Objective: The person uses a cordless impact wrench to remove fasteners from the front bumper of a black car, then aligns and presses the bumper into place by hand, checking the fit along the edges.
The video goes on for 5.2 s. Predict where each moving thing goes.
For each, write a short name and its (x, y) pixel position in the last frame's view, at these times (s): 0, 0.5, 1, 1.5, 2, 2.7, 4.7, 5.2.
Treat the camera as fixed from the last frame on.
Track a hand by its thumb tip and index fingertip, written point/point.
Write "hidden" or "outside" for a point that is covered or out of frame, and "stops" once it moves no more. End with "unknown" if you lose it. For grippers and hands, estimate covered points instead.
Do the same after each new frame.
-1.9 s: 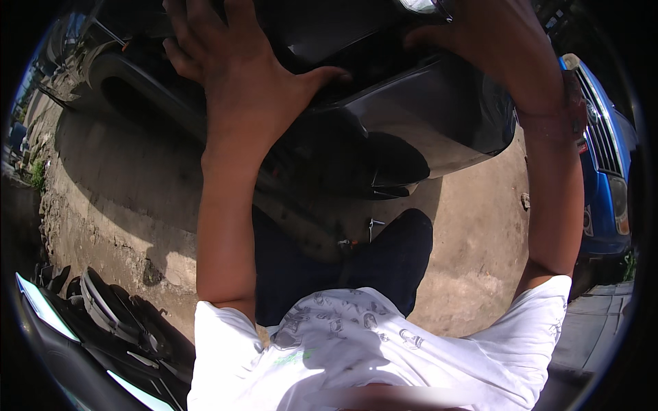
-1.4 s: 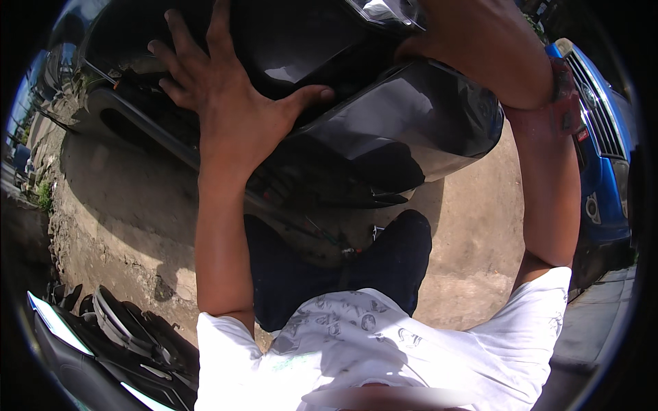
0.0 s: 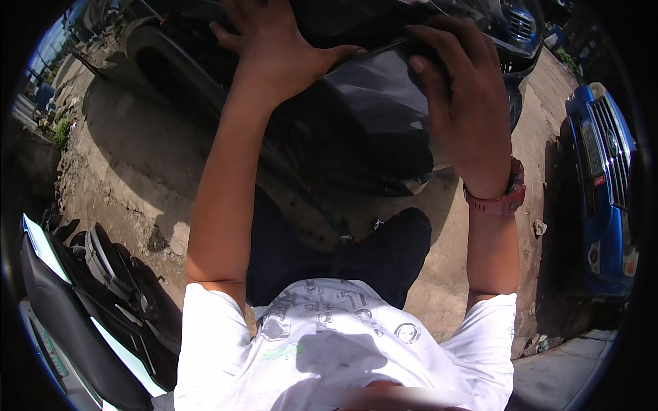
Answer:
black car front bumper: (386, 111) (390, 113) (400, 114) (400, 114) (400, 114) (384, 119) (368, 129) (371, 121)
left hand: (340, 50)/outside (349, 46)/outside (349, 41)/outside (350, 39)/outside (348, 37)/outside (319, 51)/outside (302, 59)/outside (318, 58)/outside
right hand: (420, 58)/(412, 27) (424, 70)/(425, 35) (423, 76)/(430, 37) (424, 74)/(430, 32) (424, 74)/(432, 35) (418, 74)/(426, 27) (415, 87)/(426, 40) (429, 80)/(433, 36)

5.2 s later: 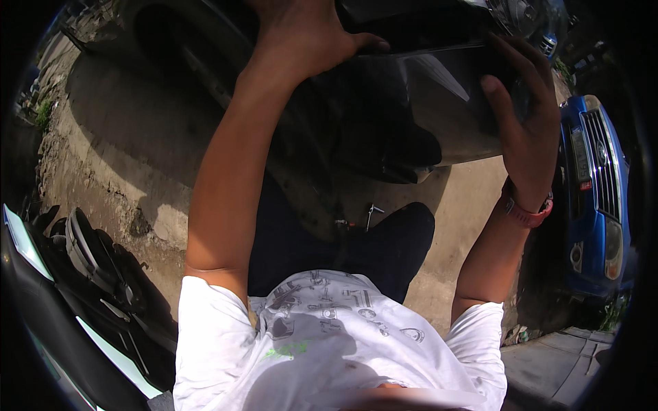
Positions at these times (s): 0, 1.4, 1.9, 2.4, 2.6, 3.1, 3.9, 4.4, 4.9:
black car front bumper: (422, 106) (399, 110) (426, 113) (433, 106) (436, 104) (439, 103) (434, 104) (466, 102) (475, 89)
left hand: (359, 33)/outside (348, 40)/outside (401, 44)/outside (396, 43)/outside (394, 37)/outside (398, 31)/outside (411, 18)/outside (411, 22)/outside (414, 25)/outside
right hand: (484, 78)/(494, 41) (438, 88)/(451, 66) (437, 93)/(458, 66) (437, 99)/(460, 90) (435, 103)/(463, 95) (443, 103)/(470, 94) (440, 105)/(469, 104) (488, 26)/outside (466, 31)/outside

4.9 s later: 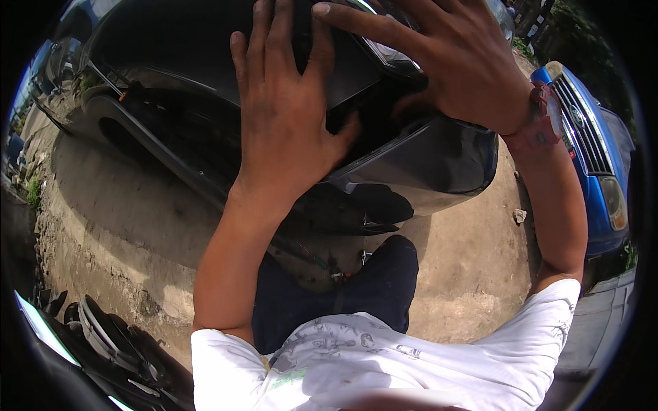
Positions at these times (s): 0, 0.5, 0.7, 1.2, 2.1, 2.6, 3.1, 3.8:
black car front bumper: (416, 170) (430, 172) (429, 175) (399, 179) (378, 186) (394, 176) (403, 173) (418, 172)
left hand: (347, 106)/(337, 14) (340, 105)/(336, 14) (345, 110)/(339, 12) (345, 96)/(324, 3) (355, 97)/(317, 10) (345, 108)/(318, 7) (344, 99)/outside (346, 113)/(320, 6)
right hand: (403, 92)/(325, 9) (398, 97)/(329, 4) (392, 72)/(324, 4) (407, 81)/(355, 18) (399, 93)/(381, 24) (403, 64)/outside (402, 55)/outside (405, 46)/(333, 7)

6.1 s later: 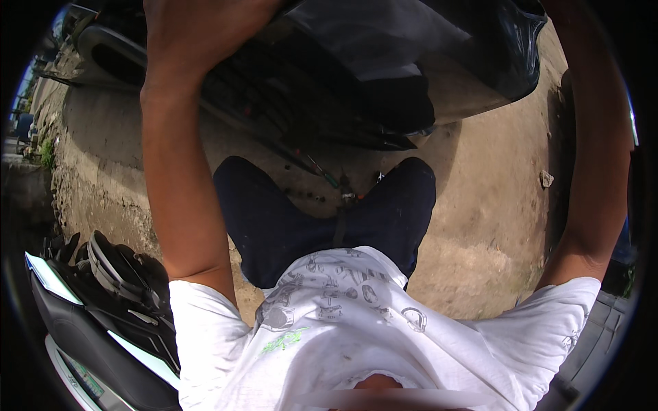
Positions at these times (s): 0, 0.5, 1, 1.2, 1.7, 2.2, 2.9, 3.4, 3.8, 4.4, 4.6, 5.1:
black car front bumper: (411, 64) (399, 52) (380, 57) (361, 69) (361, 83) (356, 80) (363, 83) (364, 79) (369, 78) (372, 76) (361, 75) (358, 78)

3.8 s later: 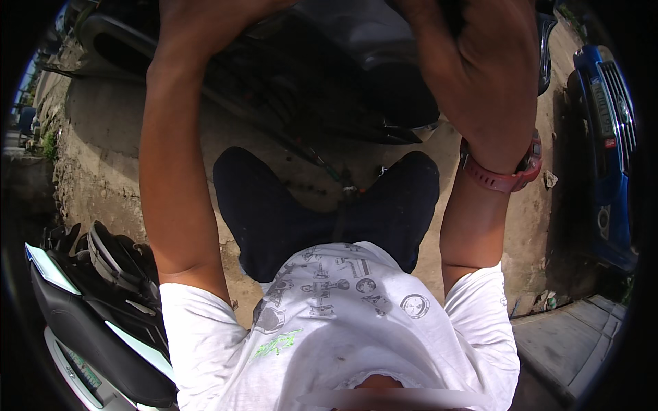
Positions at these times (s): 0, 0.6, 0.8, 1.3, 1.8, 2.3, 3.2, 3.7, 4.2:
black car front bumper: (370, 60) (374, 58) (362, 57) (360, 60) (359, 55) (360, 54) (374, 47) (371, 42) (379, 41)

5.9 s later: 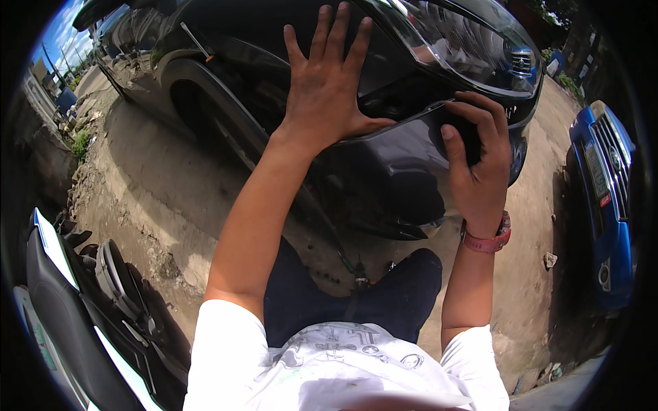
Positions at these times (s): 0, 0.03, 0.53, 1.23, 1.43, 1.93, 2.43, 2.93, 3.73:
black car front bumper: (411, 166) (412, 161) (403, 165) (410, 163) (409, 163) (413, 161) (417, 158) (421, 155) (418, 151)
left hand: (390, 118)/(377, 16) (391, 118)/(377, 16) (383, 87)/(359, 3) (393, 112)/(357, 7) (387, 109)/(357, 7) (386, 110)/(359, 6) (381, 108)/(390, 17) (378, 108)/(394, 20) (379, 110)/(394, 24)
right hand: (448, 125)/(454, 105) (449, 123)/(454, 104) (454, 117)/(458, 101) (455, 115)/(462, 100) (455, 115)/(462, 99) (460, 113)/(466, 102) (459, 113)/(467, 104) (460, 116)/(469, 106) (466, 135)/(472, 117)

